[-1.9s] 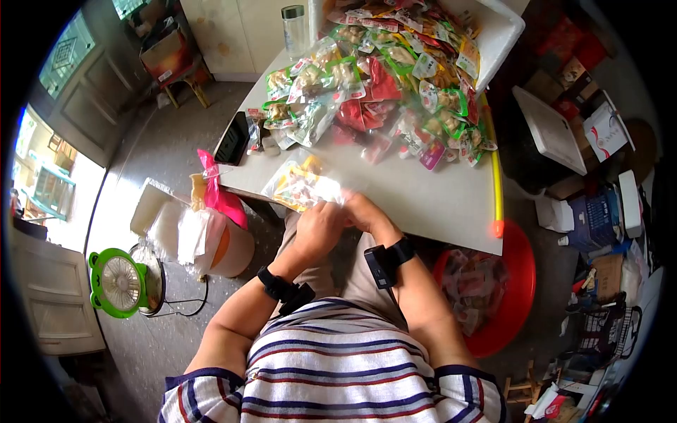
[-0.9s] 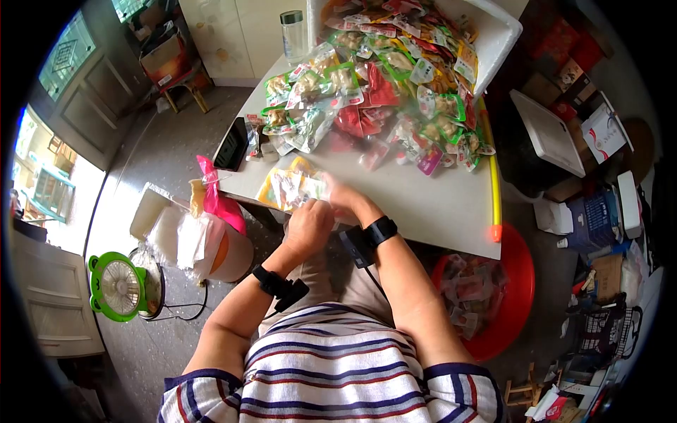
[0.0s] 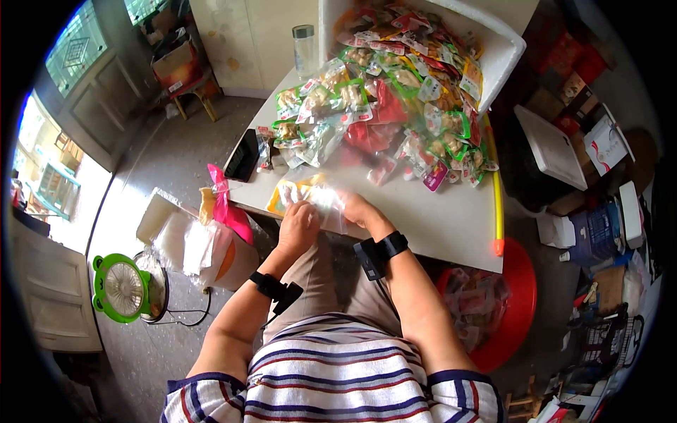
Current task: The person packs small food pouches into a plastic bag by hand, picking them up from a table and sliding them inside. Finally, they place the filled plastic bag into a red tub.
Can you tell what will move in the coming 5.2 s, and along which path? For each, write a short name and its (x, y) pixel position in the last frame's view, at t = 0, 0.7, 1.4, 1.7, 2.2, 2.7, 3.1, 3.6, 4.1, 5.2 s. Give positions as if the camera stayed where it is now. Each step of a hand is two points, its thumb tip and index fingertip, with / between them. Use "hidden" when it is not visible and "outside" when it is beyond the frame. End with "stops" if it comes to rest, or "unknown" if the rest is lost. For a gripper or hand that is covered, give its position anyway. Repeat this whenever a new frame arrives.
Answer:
clear plastic zip bag: (309, 201) (321, 202) (334, 201) (334, 200) (339, 197) (338, 198) (338, 194) (336, 197) stops
yellow-edged food pouch: (297, 197) (313, 198) (324, 198) (325, 195) (335, 193) (330, 192) (328, 188) (326, 192) (320, 200) (321, 199)
yellow-edged food pouch: hidden hidden hidden hidden hidden (448, 99) (438, 82) (421, 100) (365, 226) (406, 221)
left hand: (315, 218)/(312, 210) (310, 217)/(304, 201) (317, 220)/(314, 201) (320, 219)/(318, 202) (336, 209)/(335, 193) (348, 214)/(347, 198) (347, 214)/(346, 197) (346, 214)/(345, 199) (363, 232)/(376, 226) (362, 222)/(359, 221)
right hand: (330, 202)/(326, 197) (348, 209)/(347, 196) (362, 207)/(366, 198) (362, 200)/(365, 190) (387, 193)/(388, 187) (438, 113)/(448, 108) (427, 97)/(430, 95) (447, 94)/(443, 94) (364, 258)/(363, 250) (425, 234)/(424, 230)

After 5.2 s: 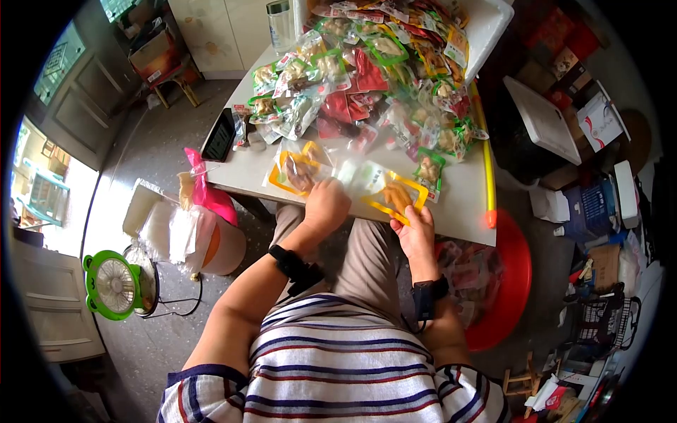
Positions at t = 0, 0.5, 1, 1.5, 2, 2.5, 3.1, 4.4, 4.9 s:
clear plastic zip bag: (312, 172) (310, 175) (311, 175) (317, 175) (318, 175) (342, 168) (378, 204) (480, 277) hidden
yellow-edged food pouch: (298, 172) (297, 174) (295, 174) (295, 173) (295, 170) (321, 179) hidden hidden hidden
yellow-edged food pouch: (389, 191) (378, 189) (348, 185) (333, 174) (334, 174) (345, 174) hidden hidden hidden
left hand: (342, 194)/(339, 193) (343, 205)/(342, 199) (345, 211)/(344, 203) (346, 216)/(348, 202) (323, 210)/(330, 196) (315, 148)/(320, 140) (360, 197)/(376, 187) (310, 245)/(310, 243) (293, 238)/(295, 237)
right hand: (410, 205)/(409, 201) (396, 201)/(396, 194) (368, 202)/(362, 202) (354, 191)/(353, 193) (376, 187)/(376, 176) (398, 152)/(400, 145) (406, 214)/(412, 198) (487, 282)/(486, 281) (453, 277)/(454, 276)

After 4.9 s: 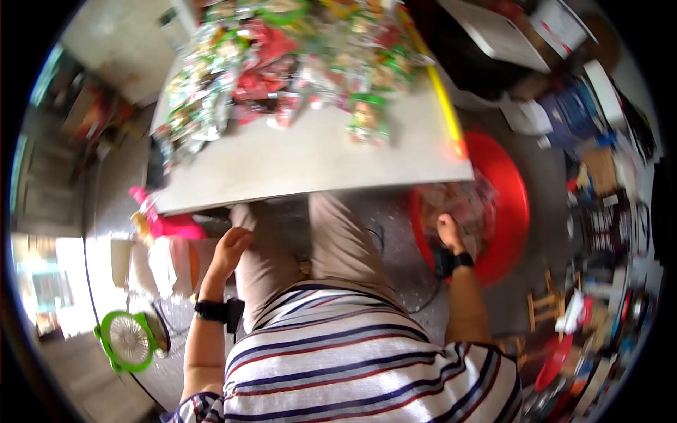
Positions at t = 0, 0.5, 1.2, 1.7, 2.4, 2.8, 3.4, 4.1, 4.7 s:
clear plastic zip bag: hidden (152, 272) (160, 263) (148, 270) (226, 187) (241, 164) (256, 153) stops
left hand: (248, 238)/(250, 235) (175, 259)/(173, 258) (151, 275)/(153, 276) (142, 278)/(145, 279) (182, 196)/(185, 197) (206, 170)/(196, 163) (284, 177)/(277, 176) (270, 179)/(269, 162) (283, 177)/(277, 162)
right hand: (439, 220)/(441, 218) (355, 209)/(355, 205) (317, 213)/(315, 207) (316, 215)/(314, 209) (290, 174)/(281, 173) (291, 157)/(293, 155) (284, 158)/(283, 157) (355, 124)/(363, 107) (354, 130)/(356, 116)

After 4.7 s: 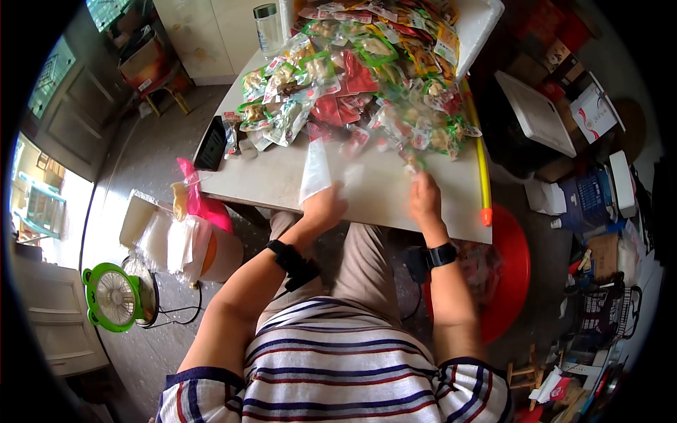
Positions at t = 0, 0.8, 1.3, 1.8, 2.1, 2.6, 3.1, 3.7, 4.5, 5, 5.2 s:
green-edged food pouch: (416, 165) (397, 192) (387, 189) (365, 180) (362, 183) (352, 182) (355, 181) (346, 178) (328, 161) (333, 160) (334, 159)
clear plastic zip bag: (326, 173) (337, 173) (349, 176) (338, 175) (336, 174) (341, 176) (345, 172) (343, 176) (326, 165) (330, 159) (331, 158)
left hand: (342, 201)/(339, 186) (355, 198)/(353, 185) (365, 201)/(368, 191) (366, 201)/(369, 193) (362, 204)/(361, 194) (362, 211)/(363, 204) (351, 210)/(351, 202) (330, 177)/(311, 160) (327, 202)/(320, 180) (360, 201)/(354, 191) (357, 201)/(351, 199)
right hand: (413, 179)/(417, 169) (420, 198)/(415, 189) (404, 192)/(401, 184) (376, 188)/(371, 182) (372, 187)/(368, 181) (370, 195)/(366, 195) (379, 187)/(375, 190) (376, 182)/(372, 186) (356, 168)/(353, 169) (432, 156)/(446, 152) (446, 150)/(459, 146)

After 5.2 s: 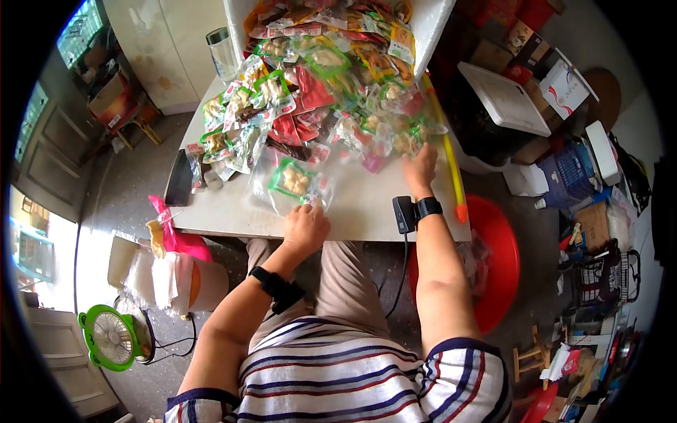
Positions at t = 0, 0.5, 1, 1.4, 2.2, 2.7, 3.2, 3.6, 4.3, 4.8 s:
green-edged food pouch: (295, 181) (296, 184) (295, 186) (294, 188) (297, 186) (294, 189) (284, 192) (279, 196) (277, 205) hidden
clear plastic zip bag: (292, 180) (290, 183) (288, 187) (291, 189) (294, 188) (293, 191) (288, 197) (286, 197) (290, 204) (314, 204)
green-edged food pouch: (410, 141) (422, 166) (361, 203) (343, 240) (372, 215) (347, 209) (313, 207) (293, 206) (300, 207) hidden
left hand: (323, 219)/(317, 218) (321, 219)/(318, 221) (328, 221)/(320, 204) (323, 221)/(329, 212) (332, 219)/(323, 212) (325, 215)/(323, 216) (326, 226)/(321, 227) (325, 231)/(323, 231) (312, 242)/(316, 226) (290, 215)/(296, 202)
right hand: (410, 153)/(424, 147) (441, 172)/(437, 162) (391, 206)/(389, 196) (367, 234)/(365, 229) (384, 217)/(381, 204) (359, 207)/(356, 193) (343, 204)/(339, 200) (326, 206)/(324, 208) (350, 205)/(348, 193) (343, 198)/(344, 197)

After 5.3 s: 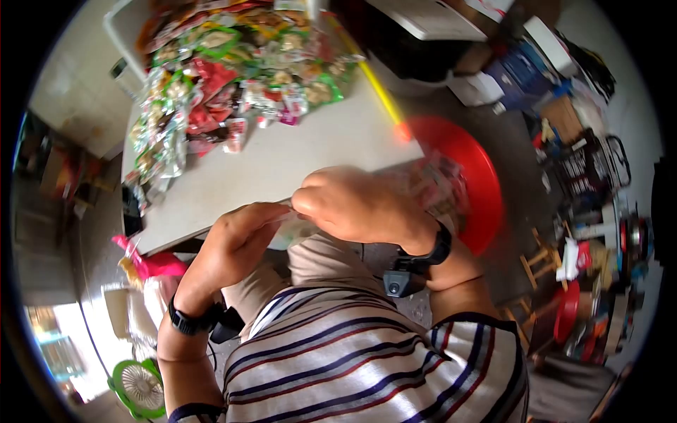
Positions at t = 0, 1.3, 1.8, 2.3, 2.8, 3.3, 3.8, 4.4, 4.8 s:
clear plastic zip bag: (294, 225) (457, 199) hidden hidden hidden hidden hidden hidden hidden
clear plastic zip bag: hidden hidden hidden (150, 306) (161, 302) (149, 305) (194, 233) (196, 205) (203, 202)
left hand: (274, 226)/(285, 211) (243, 263)/(241, 255) (217, 267)/(215, 262) (152, 303)/(144, 302) (149, 315)/(152, 315) (134, 324)/(134, 321) (150, 229)/(154, 228) (236, 207)/(226, 207) (225, 204)/(225, 206)
right hand: (311, 214)/(310, 207) (463, 203)/(463, 202) (380, 211)/(380, 209) (307, 233)/(303, 228) (304, 230)/(302, 225) (270, 230)/(265, 218) (236, 203)/(233, 194) (227, 177)/(230, 164) (223, 186)/(225, 170)

